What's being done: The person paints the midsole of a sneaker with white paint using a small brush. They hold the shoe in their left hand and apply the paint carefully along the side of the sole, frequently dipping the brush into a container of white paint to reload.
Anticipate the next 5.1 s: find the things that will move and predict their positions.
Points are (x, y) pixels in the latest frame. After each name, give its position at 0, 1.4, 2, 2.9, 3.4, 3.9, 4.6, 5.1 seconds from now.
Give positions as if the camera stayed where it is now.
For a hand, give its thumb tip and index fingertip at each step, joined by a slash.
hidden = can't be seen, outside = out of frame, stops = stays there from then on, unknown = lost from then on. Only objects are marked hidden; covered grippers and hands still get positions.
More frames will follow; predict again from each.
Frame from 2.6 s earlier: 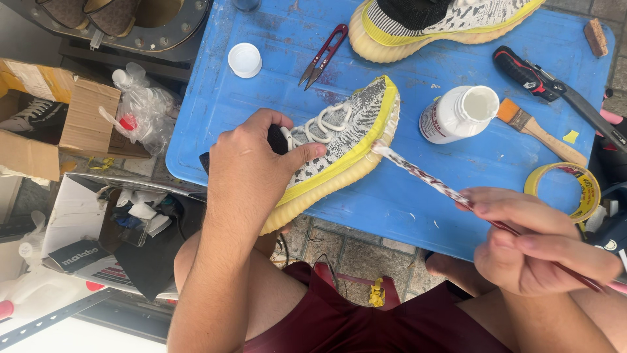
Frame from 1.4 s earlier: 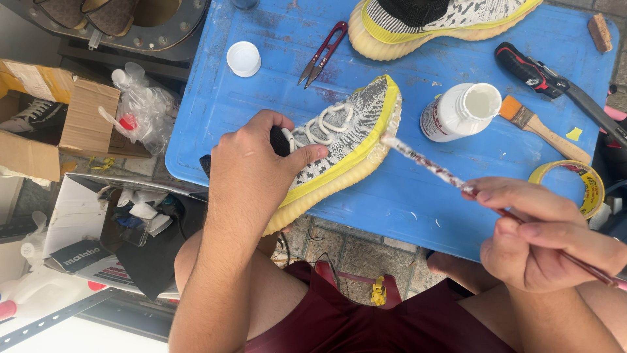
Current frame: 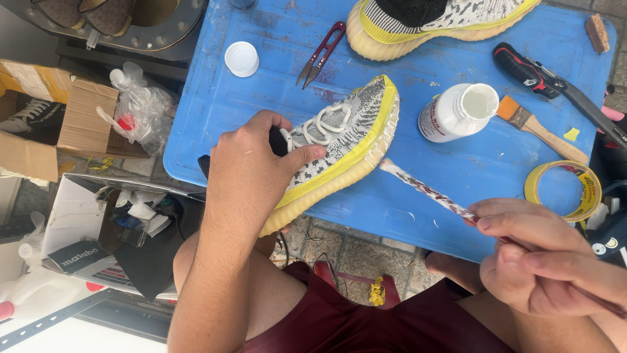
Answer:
white and black patterned sneaker with yellow tape: (317, 157) (335, 169) (313, 131) (318, 141) stops
thin red paintbrush smeared with white paint: (490, 227) (521, 92) (575, 103) (500, 179) (456, 216) (461, 215) (474, 207) (468, 216)
left hand: (326, 152)/(286, 133) (337, 206)/(320, 168) (307, 174)/(298, 132) (309, 169)/(290, 121) stops
right hand: (499, 245)/(530, 244) (504, 85)/(532, 77) (605, 122)/(616, 122) (536, 194)/(567, 192) (481, 228)/(511, 225) (480, 228)/(517, 229) (493, 218)/(532, 225) (480, 229)/(515, 232)

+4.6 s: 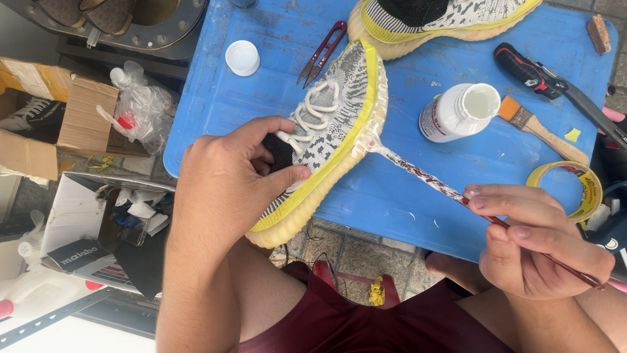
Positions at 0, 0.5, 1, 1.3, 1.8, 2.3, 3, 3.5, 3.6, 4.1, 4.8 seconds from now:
white and black patterned sneaker with yellow tape: (316, 146) (318, 145) (316, 141) (317, 141) (316, 142) (318, 140) (318, 138) (320, 141) (320, 141) (322, 139) (332, 150)
thin red paintbrush smeared with white paint: (476, 209) (470, 217) (460, 222) (456, 224) (443, 233) (448, 234) (572, 112) (542, 85) (535, 82) (544, 91) (534, 158)
left hand: (308, 174)/(289, 125) (310, 171)/(291, 125) (310, 168)/(286, 121) (310, 167)/(288, 122) (313, 167)/(289, 123) (311, 164)/(288, 122) (309, 163)/(290, 121) (314, 165)/(295, 124) (313, 164)/(294, 125) (314, 163)/(296, 123) (309, 178)/(308, 132)
right hand: (495, 220)/(535, 227) (482, 231)/(517, 234) (452, 243)/(501, 243) (447, 242)/(489, 239) (445, 246)/(473, 249) (446, 250)/(479, 252) (617, 187)/(601, 173) (539, 90)/(566, 80) (526, 84)/(551, 75) (542, 90)/(558, 88) (608, 169)/(601, 164)

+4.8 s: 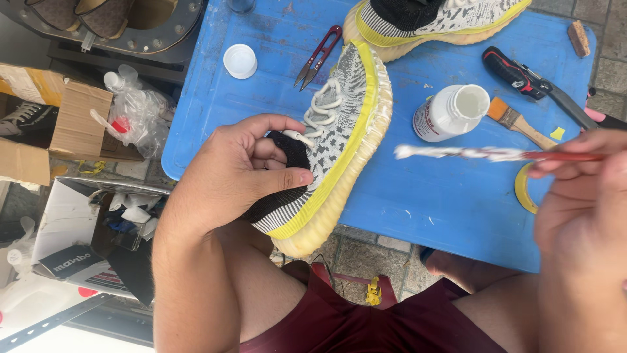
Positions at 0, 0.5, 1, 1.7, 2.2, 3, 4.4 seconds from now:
white and black patterned sneaker with yellow tape: (327, 151) (325, 154) (324, 147) (319, 143) (319, 141) (315, 136) (306, 133)
thin red paintbrush smeared with white paint: (519, 155) (485, 214) (491, 207) (480, 212) (468, 216) (457, 228) (548, 124)
left hand: (306, 178)/(303, 134) (305, 175)/(303, 133) (305, 171)/(302, 130) (301, 159)/(298, 122) (301, 156)/(297, 119) (295, 146)/(291, 112) (293, 156)/(284, 119)
right hand: (586, 163)/(580, 159) (525, 230)/(547, 221) (516, 224)/(536, 222) (508, 226)/(528, 225) (493, 231)/(511, 231) (488, 249)/(481, 236) (587, 155)/(588, 151)

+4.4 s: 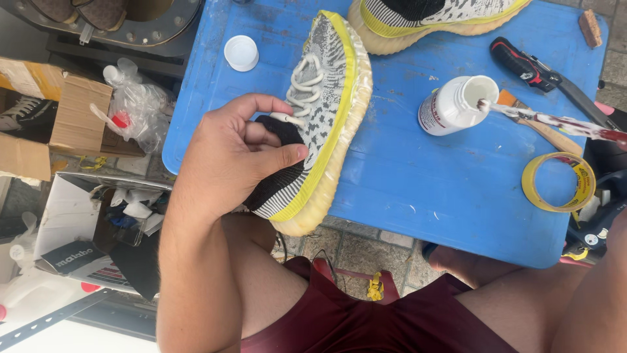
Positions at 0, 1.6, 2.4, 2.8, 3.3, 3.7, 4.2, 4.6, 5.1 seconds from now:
thin red paintbrush smeared with white paint: (560, 123) (569, 99) (443, 260) (431, 280) (440, 277) (449, 267) (461, 271) (464, 251) (472, 253)
left hand: (302, 151)/(293, 113) (309, 143)/(299, 112) (313, 138)/(299, 112) (313, 139)/(298, 111) (312, 138)/(297, 109) (307, 134)/(292, 105) (305, 127)/(292, 100) (309, 131)/(299, 101) (301, 127)/(291, 98)
right hand: (600, 154)/(601, 150) outside/(604, 129) (476, 284)/(482, 279) (458, 301)/(476, 304) (454, 293)/(463, 288) (467, 288)/(463, 278) (483, 293)/(478, 276) (505, 274)/(521, 261) (516, 278)/(527, 273)

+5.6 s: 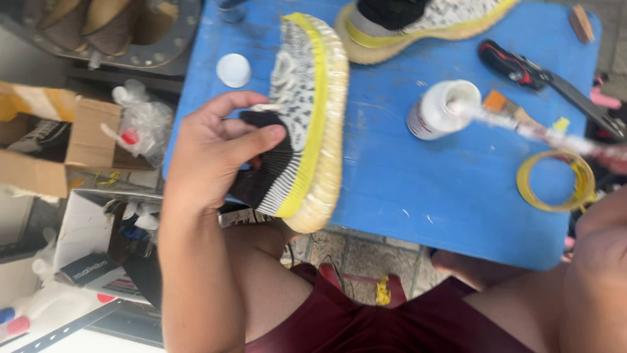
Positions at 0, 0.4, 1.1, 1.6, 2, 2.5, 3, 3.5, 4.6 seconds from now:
white and black patterned sneaker with yellow tape: (298, 125) (279, 126) (291, 120) (296, 115) (300, 120) (309, 124) stops
thin red paintbrush smeared with white paint: (549, 135) (553, 121) (473, 84) (496, 101) (545, 101) (476, 175) (460, 204) (460, 202) (466, 213)
left hand: (280, 131)/(271, 102) (260, 135)/(250, 106) (270, 145)/(258, 112) (276, 137)/(265, 105) (280, 139)/(268, 108) (291, 136)/(279, 110) (295, 142)/(283, 113) stops
right hand: (618, 188)/(615, 176) (563, 122)/(592, 115) (465, 85)/(484, 78) (493, 89)/(517, 82) (617, 127)/(600, 127) (568, 182)/(554, 168) (513, 217)/(522, 197) (502, 215)/(509, 197) (493, 221)/(497, 205)

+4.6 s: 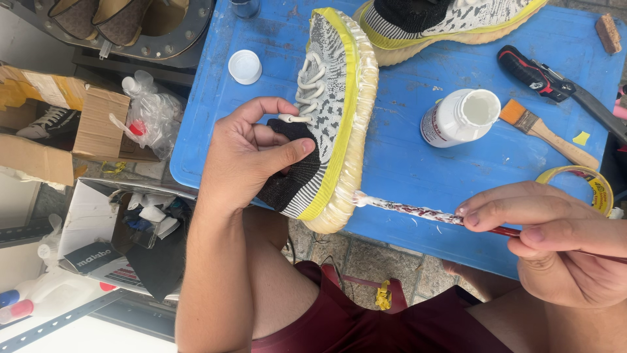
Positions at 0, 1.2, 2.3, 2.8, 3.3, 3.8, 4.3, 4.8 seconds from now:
white and black patterned sneaker with yellow tape: (327, 125) (328, 130) (327, 140) (328, 142) (332, 143) (329, 141) (327, 139) (325, 136)
thin red paintbrush smeared with white paint: (488, 227) (478, 195) (492, 195) (487, 205) (502, 179) (493, 175) (499, 180) (486, 207)
left hand: (309, 146)/(298, 112) (307, 152)/(297, 118) (301, 160)/(293, 123) (300, 160)/(292, 124) (302, 163)/(296, 127) (300, 161)/(293, 125) (298, 159)/(290, 122) (295, 156)/(288, 119)
right hand: (518, 237)/(524, 221) (525, 211)/(540, 195) (546, 213)/(548, 200) (546, 222)/(550, 215) (565, 203)/(572, 190) (555, 186)/(560, 179) (572, 187)/(572, 177) (539, 204)/(541, 193)

